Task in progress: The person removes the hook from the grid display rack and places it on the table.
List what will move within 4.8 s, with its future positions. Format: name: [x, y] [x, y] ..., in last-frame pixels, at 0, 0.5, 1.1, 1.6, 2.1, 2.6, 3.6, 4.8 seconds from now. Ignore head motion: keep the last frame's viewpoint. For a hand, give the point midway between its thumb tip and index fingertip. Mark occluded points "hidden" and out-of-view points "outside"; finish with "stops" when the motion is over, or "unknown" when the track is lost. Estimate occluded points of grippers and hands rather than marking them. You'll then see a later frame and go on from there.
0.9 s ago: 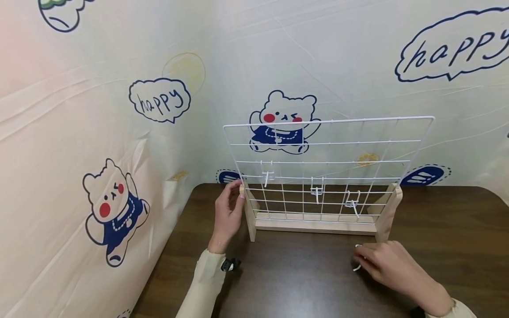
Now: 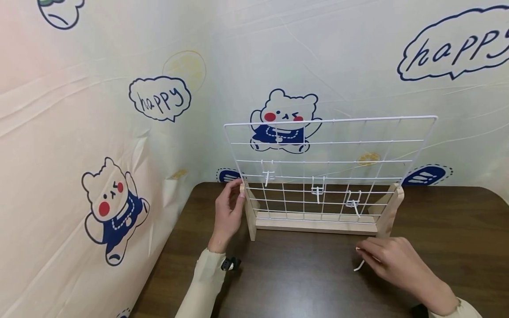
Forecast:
right hand: [352, 252] [353, 249] [355, 247] [356, 243] [357, 238] [360, 234] [360, 225] [359, 222]

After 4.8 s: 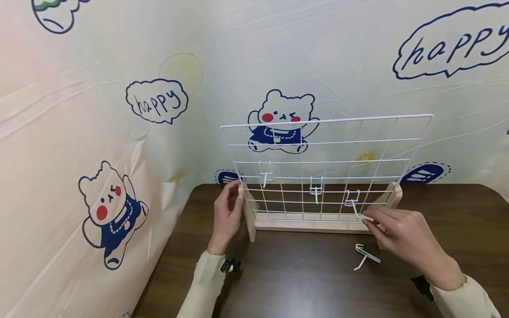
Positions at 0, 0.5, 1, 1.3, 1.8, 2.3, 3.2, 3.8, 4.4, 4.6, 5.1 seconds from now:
right hand: [358, 221] [355, 220] [351, 217] [350, 217] [350, 216] [349, 216] [349, 215] [351, 214] stops

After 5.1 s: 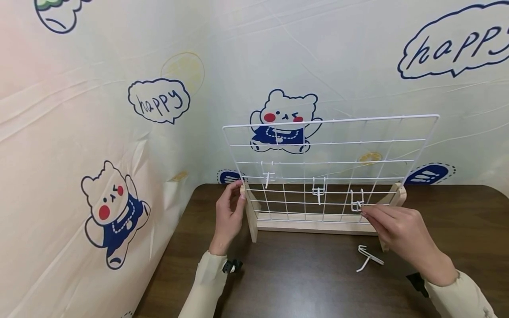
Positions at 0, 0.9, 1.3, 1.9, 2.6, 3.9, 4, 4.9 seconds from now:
white wire hook: [357, 203] [360, 201] [360, 201] [363, 202] [361, 205] [358, 210] [357, 210] [355, 215]
right hand: [356, 214] [359, 212] [362, 212] [365, 215] [363, 217] [358, 222] [358, 223] [356, 226]

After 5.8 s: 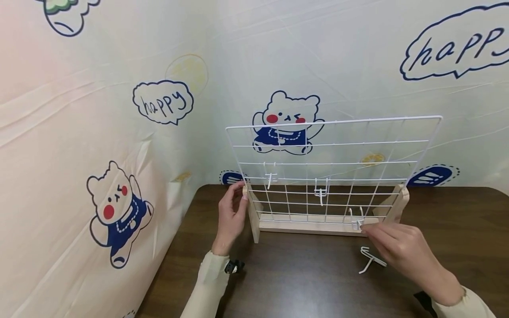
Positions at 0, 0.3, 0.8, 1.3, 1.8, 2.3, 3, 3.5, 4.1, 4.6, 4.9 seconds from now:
white wire hook: [357, 221] [357, 223] [353, 228] [353, 229] [352, 231] [352, 234] [354, 238] [354, 242] [353, 244] stops
right hand: [358, 234] [357, 236] [353, 239] [352, 240] [351, 242] [352, 246] [353, 250] [353, 251] [353, 254] stops

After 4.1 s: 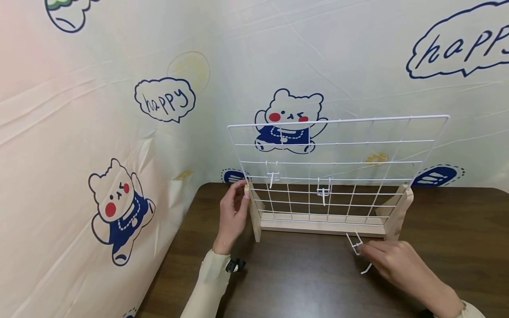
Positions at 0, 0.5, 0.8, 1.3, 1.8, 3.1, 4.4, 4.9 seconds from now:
white wire hook: [355, 245] [356, 248] [355, 248] [354, 249] [352, 249] [346, 251] stops
right hand: [356, 255] [357, 258] [355, 257] [352, 257] [351, 258] [343, 263] [345, 268] [345, 269]

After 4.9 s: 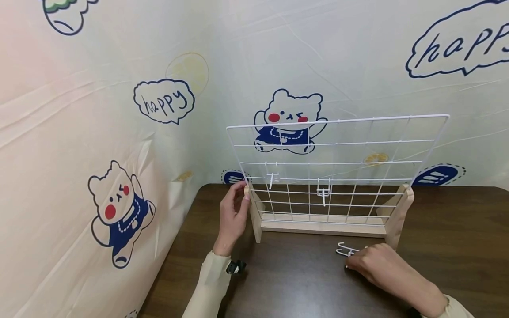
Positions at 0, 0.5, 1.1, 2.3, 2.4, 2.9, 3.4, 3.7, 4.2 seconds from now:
right hand: [346, 269] [347, 271] [348, 271] [347, 273] [346, 273] [344, 272] [336, 266] [337, 263] [339, 255]

